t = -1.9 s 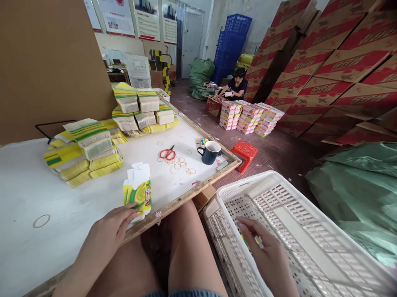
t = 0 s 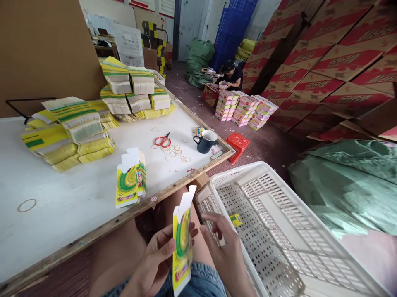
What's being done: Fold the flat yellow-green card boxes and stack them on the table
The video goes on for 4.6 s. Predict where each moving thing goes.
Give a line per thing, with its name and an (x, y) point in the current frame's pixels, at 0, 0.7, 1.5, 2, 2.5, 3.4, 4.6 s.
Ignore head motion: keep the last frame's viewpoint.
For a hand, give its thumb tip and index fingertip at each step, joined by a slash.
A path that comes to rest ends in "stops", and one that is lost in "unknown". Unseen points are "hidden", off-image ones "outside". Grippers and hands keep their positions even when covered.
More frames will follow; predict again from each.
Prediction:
yellow-green card box: (182, 243) (190, 237) (197, 262) (195, 260) (195, 257) (252, 210) (236, 229)
yellow-green card box: hidden hidden hidden hidden hidden (128, 179) (151, 251)
left hand: (177, 241)/(187, 225) (187, 236)/(175, 220) (196, 252)/(197, 231) (197, 249)/(197, 227) (195, 252)/(197, 226) (133, 202)/(134, 192) (144, 258)/(158, 240)
right hand: (199, 230)/(196, 219) (195, 232)/(194, 229) (211, 235)/(200, 234) (198, 248)/(197, 228) (199, 248)/(196, 228) (223, 221)/(218, 213) (158, 255)/(161, 254)

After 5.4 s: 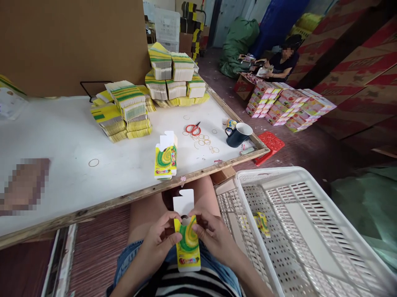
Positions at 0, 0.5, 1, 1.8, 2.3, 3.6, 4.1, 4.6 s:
yellow-green card box: (187, 237) (185, 232) (182, 233) (186, 238) (269, 220) (259, 220) stops
yellow-green card box: hidden hidden hidden hidden (157, 159) (161, 227) (165, 224) (165, 244)
left hand: (184, 233)/(183, 226) (182, 226)/(185, 212) (179, 228)/(181, 211) (184, 229)/(185, 213) (161, 174)/(164, 171) (162, 217)/(172, 212) (163, 224)/(158, 204) (170, 237)/(168, 219)
right hand: (194, 225)/(188, 215) (196, 215)/(188, 208) (189, 225)/(185, 211) (191, 216)/(189, 215) (217, 210)/(216, 201) (173, 228)/(171, 241) (176, 221)/(178, 202) (178, 218)/(173, 226)

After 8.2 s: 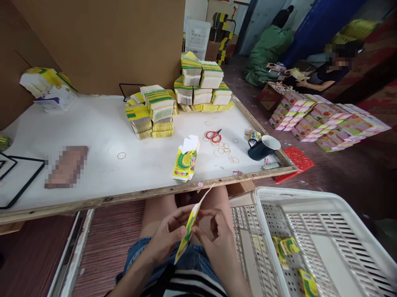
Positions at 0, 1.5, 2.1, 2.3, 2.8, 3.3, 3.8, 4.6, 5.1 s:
yellow-green card box: (189, 229) (187, 222) (189, 242) (191, 242) (188, 232) (185, 232) (260, 216) (288, 249) (288, 249)
yellow-green card box: hidden hidden hidden hidden hidden hidden (184, 161) (186, 190) (173, 210)
left hand: (187, 230)/(196, 208) (181, 232)/(177, 204) (186, 244)/(184, 225) (189, 243)/(185, 206) (185, 232)/(189, 212) (183, 228)/(184, 207) (179, 197)/(179, 179) (182, 226)/(192, 222) (165, 208)/(174, 192)
right hand: (195, 224)/(200, 213) (193, 225)/(202, 205) (199, 224)/(195, 223) (202, 217)/(200, 205) (194, 226)/(195, 209) (192, 222)/(190, 206) (269, 205)/(268, 200) (199, 195)/(194, 197) (182, 212)/(181, 208)

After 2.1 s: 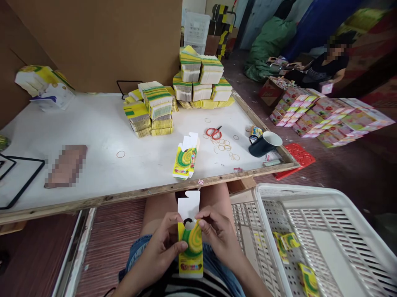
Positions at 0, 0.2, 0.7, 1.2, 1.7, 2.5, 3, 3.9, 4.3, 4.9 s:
yellow-green card box: (190, 241) (192, 240) (189, 231) (186, 231) (263, 214) (294, 248) stops
yellow-green card box: hidden hidden hidden hidden (184, 159) (186, 189) (173, 209) (174, 213) (179, 230) (182, 226)
left hand: (187, 242)/(185, 223) (190, 241)/(186, 204) (186, 230)/(190, 210) (184, 226)/(185, 205) (179, 196)/(179, 177) (183, 224)/(193, 220) (165, 206)/(175, 191) (172, 211)/(158, 193) (177, 225)/(176, 213) (178, 220)/(182, 204)
right hand: (200, 222)/(196, 221) (203, 215)/(201, 203) (195, 224)/(196, 207) (192, 220)/(190, 204) (270, 202)/(270, 197) (200, 193)/(194, 195) (182, 210)/(182, 206) (182, 216)/(184, 204) (187, 218)/(185, 208) (192, 213)/(186, 203)

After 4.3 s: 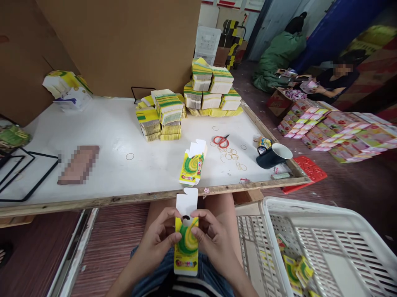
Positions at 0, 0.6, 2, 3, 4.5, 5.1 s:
yellow-green card box: (187, 239) (189, 235) hidden (287, 224) stops
yellow-green card box: hidden hidden (194, 165) (198, 234) (190, 214) (186, 223)
left hand: (183, 233)/(182, 221) (184, 228)/(189, 212) (190, 183)/(193, 170) (190, 233)/(204, 212) (198, 226)/(196, 206) (197, 222)/(196, 218)
right hand: (194, 226)/(191, 216) (198, 222)/(193, 211) (285, 225)/(283, 214) (202, 225)/(188, 225) (198, 222)/(191, 212) (199, 214)/(201, 194)

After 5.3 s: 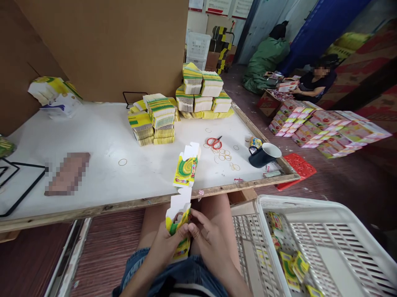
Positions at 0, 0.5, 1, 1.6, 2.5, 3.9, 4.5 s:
yellow-green card box: (179, 227) (176, 226) (184, 227) (190, 241) (197, 238) (292, 245) (292, 245)
yellow-green card box: (186, 167) (186, 167) (186, 167) (186, 167) (186, 167) (187, 168) (198, 226)
left hand: (191, 223)/(190, 217) (187, 220)/(183, 223) (188, 222)/(187, 217) (186, 239)/(187, 214) (191, 236)/(197, 216) (179, 179)/(185, 180) (191, 221)/(201, 203)
right hand: (189, 223)/(185, 211) (185, 228)/(180, 215) (194, 219)/(189, 218) (197, 234)/(193, 220) (201, 229)/(201, 214) (226, 214)/(222, 214) (206, 223)/(207, 221)

